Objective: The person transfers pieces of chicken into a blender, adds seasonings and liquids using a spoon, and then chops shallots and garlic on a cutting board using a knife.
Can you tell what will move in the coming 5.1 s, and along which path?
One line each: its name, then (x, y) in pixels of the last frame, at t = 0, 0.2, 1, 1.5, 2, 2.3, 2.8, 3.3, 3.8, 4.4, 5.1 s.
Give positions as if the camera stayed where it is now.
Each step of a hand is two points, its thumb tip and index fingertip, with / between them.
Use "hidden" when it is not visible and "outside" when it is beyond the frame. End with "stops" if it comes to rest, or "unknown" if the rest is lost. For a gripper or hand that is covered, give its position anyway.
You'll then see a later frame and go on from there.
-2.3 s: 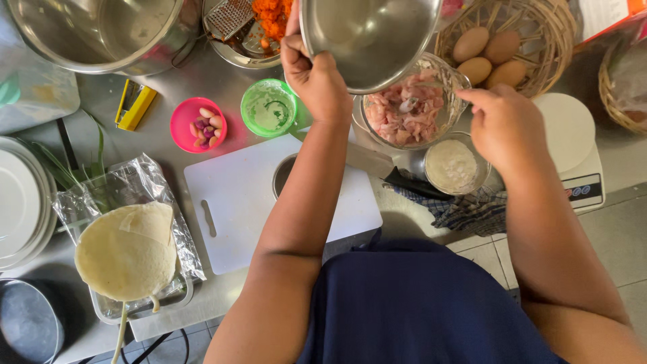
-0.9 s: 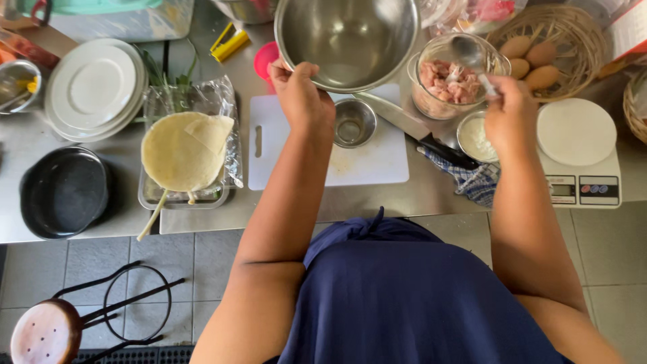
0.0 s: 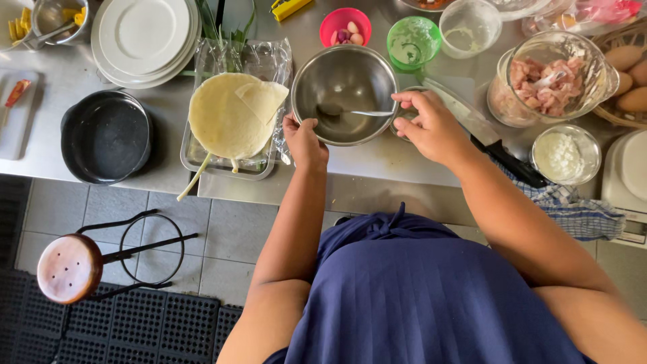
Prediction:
large steel mixing bowl: (345, 95) (346, 98) (351, 101) (333, 89) (325, 47) (320, 19) (324, 2) stops
metal spoon: (356, 112) (364, 101) (364, 101) (364, 101) (341, 60) (336, 28) (338, 1) stops
small pink bowl: (346, 29) (346, 29) (346, 29) (347, 21) outside outside (385, 43) (390, 47) stops
black-handled kitchen knife: (483, 133) (483, 133) (483, 133) (483, 133) (483, 133) (483, 133) (483, 133) (483, 133) (483, 133) (471, 117) (515, 107)
peeled purple shallot: hidden hidden hidden hidden hidden hidden hidden hidden hidden (395, 62) (379, 113)
left hand: (313, 121)/(299, 113) (309, 116)/(293, 104) (297, 84)/(306, 57) (282, 77)/(288, 45) (272, 54)/(266, 39) (269, 32)/(261, 21) (300, 25)/(296, 5) (366, 75)/(369, 62) (400, 52)/(385, 40) (400, 68)/(394, 50) (383, 121)/(378, 106)
right hand: (398, 122)/(395, 99) (427, 105)/(421, 90) (373, 20)/(369, 15) (362, 37)/(365, 27) outside outside (397, 45)/(392, 31) (401, 39)/(400, 34) (447, 60)/(442, 57) (491, 137)/(488, 106) (531, 131)/(530, 111)

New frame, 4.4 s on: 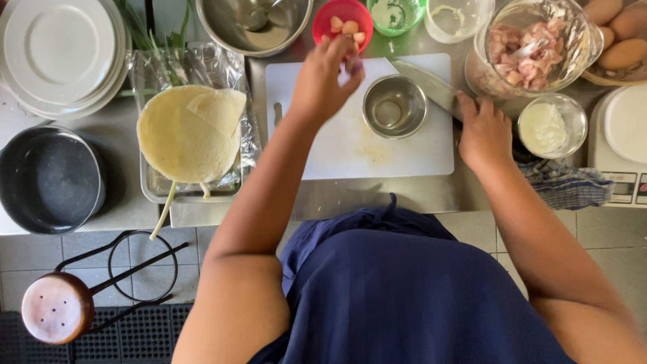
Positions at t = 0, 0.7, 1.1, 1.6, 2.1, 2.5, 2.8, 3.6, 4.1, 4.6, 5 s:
black-handled kitchen knife: (445, 98) (481, 108) (385, 141) (372, 142) (373, 148) (367, 146) (363, 144) (365, 144) (357, 137) (356, 139) (359, 143)
peeled purple shallot: (352, 67) (342, 128) (345, 130) (341, 129) (341, 130) (346, 136) (343, 136) (341, 138) stops
left hand: (358, 72)/(349, 54) (348, 133)/(340, 119) (349, 129)/(343, 123) (347, 129)/(342, 123) (346, 131)/(340, 127) (348, 136)/(341, 133) (346, 136)/(340, 132) (346, 138)/(340, 131) (344, 137)/(339, 136) (342, 139)/(338, 138) (342, 139)/(335, 141)
right hand: (465, 130)/(460, 97) (505, 132)/(503, 112) (410, 167)/(415, 151) (396, 173)/(407, 169) (392, 168)/(402, 161) (382, 170)/(391, 156) (381, 167)/(390, 160) (387, 171)/(396, 164) (378, 161)/(387, 150) (380, 170)/(391, 163) (377, 163)/(385, 149)

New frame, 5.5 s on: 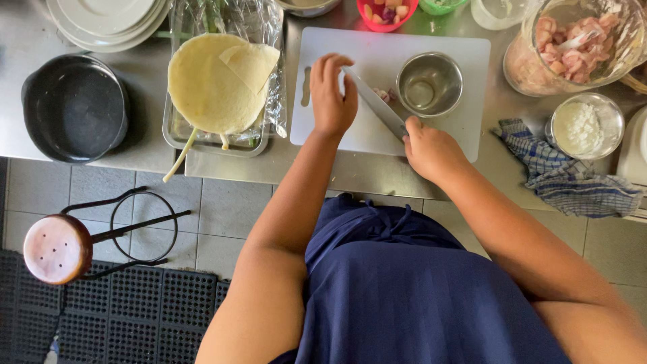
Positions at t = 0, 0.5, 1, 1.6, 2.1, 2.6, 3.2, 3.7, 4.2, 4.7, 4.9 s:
black-handled kitchen knife: (384, 111) (392, 114) (394, 117) (395, 113) (389, 117) (380, 111) (370, 99) (376, 102) (366, 97) (381, 100) (375, 102)
left hand: (346, 77)/(348, 63) (393, 7)/(387, 9) (400, 11)/outside (361, 115)/(360, 106) (363, 111)/(362, 103) stops
right hand: (406, 138)/(415, 130) (410, 133)/(418, 127) (414, 136)/(423, 132) (416, 143)/(419, 125) (416, 149)/(421, 134) (409, 142)/(419, 139) (391, 127)/(400, 121) (403, 126)/(415, 123) (390, 125)/(400, 119) (408, 129)/(419, 125) (405, 130)/(415, 127)

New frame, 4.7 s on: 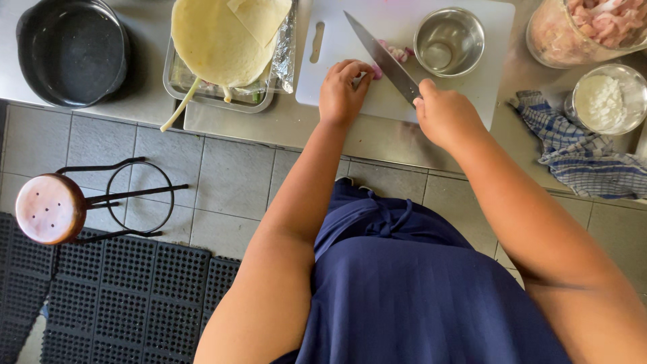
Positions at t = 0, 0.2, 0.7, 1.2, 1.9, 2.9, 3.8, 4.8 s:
black-handled kitchen knife: (392, 69) (386, 70) (385, 68) (385, 81) (420, 91) (414, 93) (417, 70) (386, 68)
peeled purple shallot: (375, 72) (374, 74) (373, 73) (391, 40) stops
left hand: (371, 74)/(371, 72) (372, 75)/(371, 72) (374, 73)/(370, 73) (342, 51)/(340, 34) outside outside (375, 79)/(375, 65) (376, 72)/(372, 64)
right hand: (417, 102)/(429, 98) (414, 102)/(425, 100) (405, 102)/(415, 99) (416, 110)/(425, 106) (445, 116)/(453, 111) (441, 117)/(449, 113) (440, 106)/(450, 105) (409, 102)/(418, 99)

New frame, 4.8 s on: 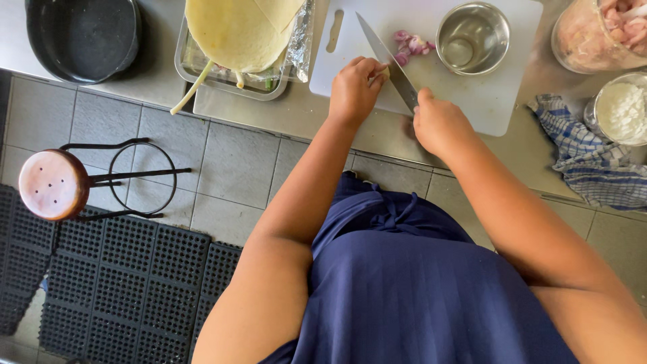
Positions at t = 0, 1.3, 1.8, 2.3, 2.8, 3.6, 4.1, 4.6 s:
black-handled kitchen knife: (395, 73) (400, 63) (398, 66) (394, 75) (392, 70) (388, 72) (382, 77) (399, 69)
peeled garlic clove: (384, 73) (386, 74) (384, 73) (379, 75) (379, 75) (374, 78) (373, 77) (402, 73)
left hand: (385, 77)/(381, 68) (381, 71)/(379, 71) (378, 72)/(376, 74) (376, 73)/(372, 74) (378, 73)/(372, 74) (368, 78)/(367, 72) (371, 78)/(367, 75) (362, 60)/(363, 44)
right hand: (417, 109)/(427, 107) (426, 101)/(436, 97) (426, 104)/(437, 101) (417, 107)/(425, 101) (415, 107)/(425, 103) (415, 108)/(426, 105) (408, 111)/(418, 108) (423, 101)/(432, 100)

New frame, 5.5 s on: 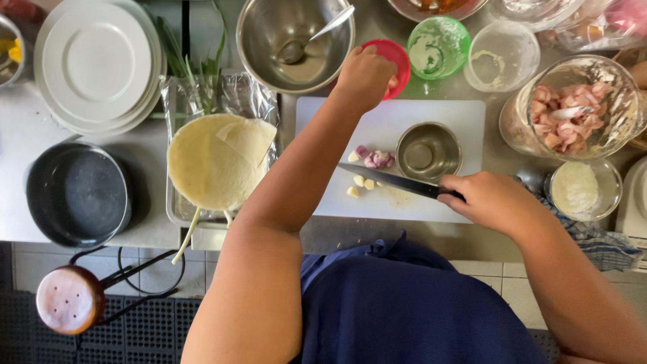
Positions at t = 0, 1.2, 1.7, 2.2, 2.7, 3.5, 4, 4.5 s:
black-handled kitchen knife: (399, 182) (384, 200) (381, 190) (377, 189) (372, 184) stops
peeled garlic clove: hidden (339, 205) (350, 193) (350, 186) (349, 181) stops
left hand: (382, 81)/(386, 83) (342, 217)/(339, 203) (355, 199)/(353, 189) (352, 189)/(350, 181) (349, 186)/(349, 178) (347, 180)/(350, 177) (347, 184)/(345, 178) (348, 184)/(345, 184)
right hand: (440, 198)/(448, 194) (415, 227)/(424, 223) (410, 225)/(418, 214) (409, 219)/(418, 213) (403, 212)/(413, 206) (403, 207)/(411, 199) (401, 209)/(411, 202) (401, 214)/(411, 207)

